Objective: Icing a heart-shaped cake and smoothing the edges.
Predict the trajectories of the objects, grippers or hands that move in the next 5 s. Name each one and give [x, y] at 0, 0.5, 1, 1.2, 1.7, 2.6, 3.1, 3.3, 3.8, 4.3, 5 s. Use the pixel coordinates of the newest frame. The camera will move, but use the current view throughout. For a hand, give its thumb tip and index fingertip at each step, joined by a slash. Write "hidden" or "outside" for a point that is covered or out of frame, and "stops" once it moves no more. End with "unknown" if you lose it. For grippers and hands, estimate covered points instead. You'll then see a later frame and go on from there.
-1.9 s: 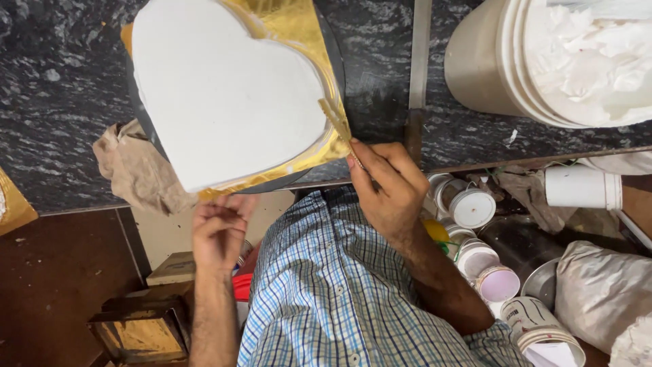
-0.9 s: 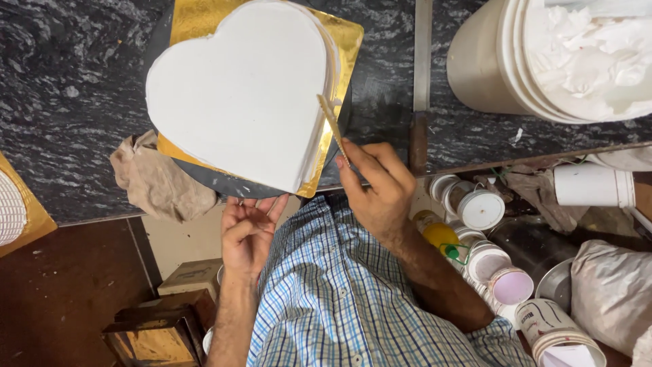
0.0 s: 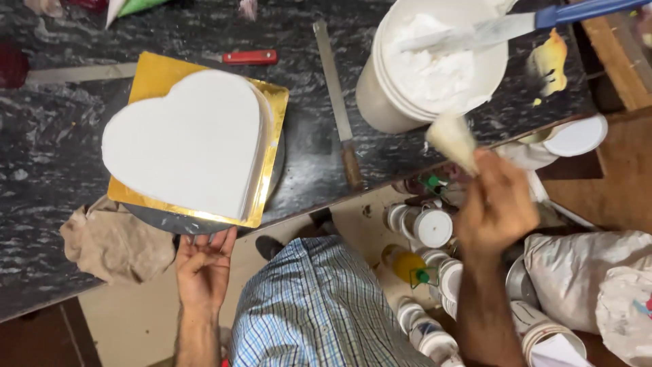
heart-shaped white cake on gold board and turntable: [192, 145] [196, 149] [195, 154] [191, 155] [201, 152] [198, 155] [189, 154] [182, 155] [179, 151] [179, 146] [186, 147]
cream triangular serrated icing scraper: [453, 141] [527, 106] [520, 125] [466, 162] [406, 176] [453, 141] stops
black rectangular scraper card: hidden hidden hidden hidden hidden hidden hidden hidden [311, 137] [268, 147] [292, 168]
left hand: [213, 257]/[196, 226] [218, 255]/[201, 216] [207, 255]/[191, 222] [206, 256]/[188, 226] [217, 256]/[198, 221] [172, 267]/[149, 235] [199, 265]/[180, 230] [195, 260]/[176, 224] [149, 258]/[134, 224] [148, 257]/[135, 221] [210, 264]/[192, 228]
right hand: [466, 170]/[467, 153] [509, 141]/[510, 136] [532, 150]/[536, 139] [495, 163]/[533, 100] [413, 177]/[454, 115] [344, 168]/[347, 146] [315, 162]/[329, 129] [315, 159]/[333, 120] [321, 133]/[323, 113] [276, 142]/[281, 135] [299, 164]/[303, 156]

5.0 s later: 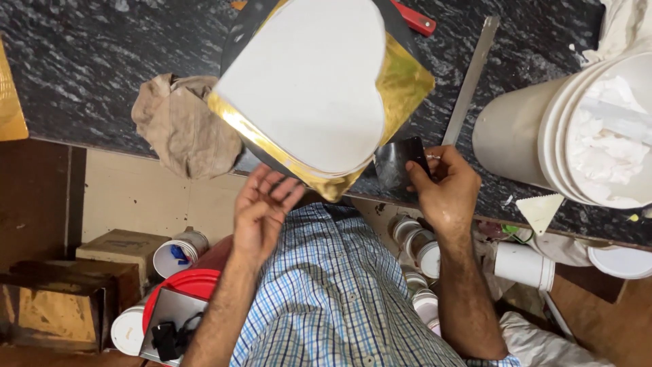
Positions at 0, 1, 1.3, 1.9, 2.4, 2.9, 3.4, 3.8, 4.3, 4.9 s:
heart-shaped white cake on gold board and turntable: [312, 82] [330, 87] [329, 90] [342, 93] [339, 93] [338, 96] [341, 98] [341, 94] [343, 94] [333, 79]
black rectangular scraper card: [401, 163] [368, 182] [466, 198] [476, 139] [488, 60] [332, 16] [345, 10] [404, 21] [537, 194] [348, 150]
left hand: [274, 207]/[272, 163] [280, 208]/[282, 164] [281, 211]/[284, 161] [307, 219]/[313, 181] [278, 201]/[281, 164] [278, 199]/[279, 155] [281, 203]/[283, 155] [286, 207]/[288, 160] [296, 218]/[302, 188] [277, 200]/[273, 156]
right hand: [411, 163]/[420, 157] [382, 184]/[389, 173] [480, 218]/[497, 205] [584, 261]/[582, 234] [491, 89]/[501, 50] [372, 11]/[331, 2] [379, 5]/outside [452, 20]/[413, 6] [542, 222]/[540, 200] [361, 162]/[368, 147]

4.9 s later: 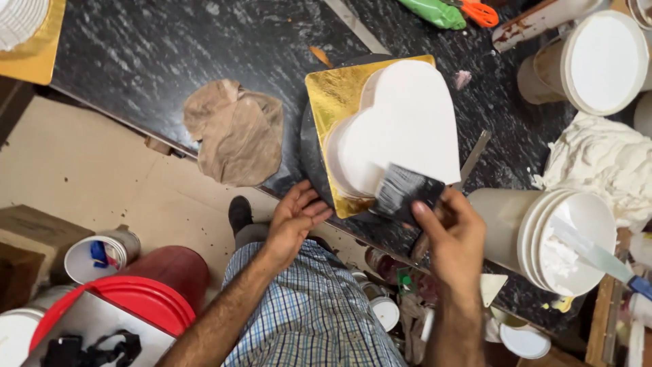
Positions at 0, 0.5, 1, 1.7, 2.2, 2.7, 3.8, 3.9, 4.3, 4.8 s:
heart-shaped white cake on gold board and turntable: [399, 135] [399, 123] [401, 124] [402, 132] [385, 133] [384, 129] [384, 126] [385, 126] [388, 124] [383, 121]
black rectangular scraper card: [409, 195] [374, 165] [383, 183] [420, 197] [494, 213] [475, 170] [447, 187] [443, 191] [425, 213] [426, 216]
left hand: [315, 220]/[318, 180] [324, 231]/[334, 194] [322, 233]/[336, 195] [312, 227]/[322, 187] [305, 226]/[314, 194] [299, 199]/[304, 157] [301, 207]/[303, 164] [303, 209]/[304, 165] [316, 224]/[316, 181] [317, 236]/[325, 202]
right hand: [419, 208]/[426, 197] [381, 174]/[396, 154] [395, 194]/[410, 174] [429, 208]/[443, 187] [493, 224]/[510, 214] [481, 172]/[482, 168] [456, 187]/[459, 183] [450, 192]/[453, 188] [433, 213]/[434, 206] [434, 216]/[434, 211]

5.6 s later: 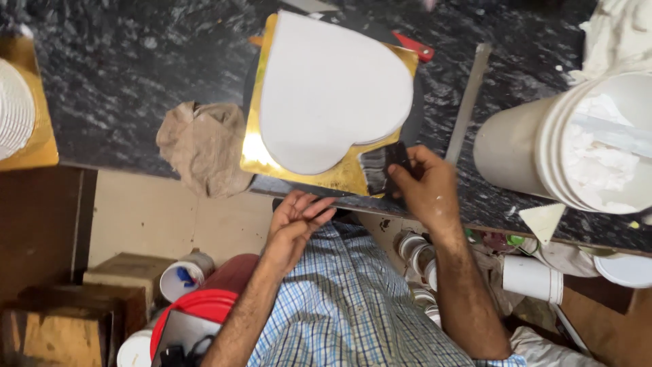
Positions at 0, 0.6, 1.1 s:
black rectangular scraper card: [385, 168] [601, 211] [614, 204]
left hand: [310, 228]/[312, 194] [264, 196]/[264, 161] [285, 209]/[286, 176]
right hand: [396, 167]/[397, 162] [573, 248]/[593, 212] [614, 218]/[631, 222]

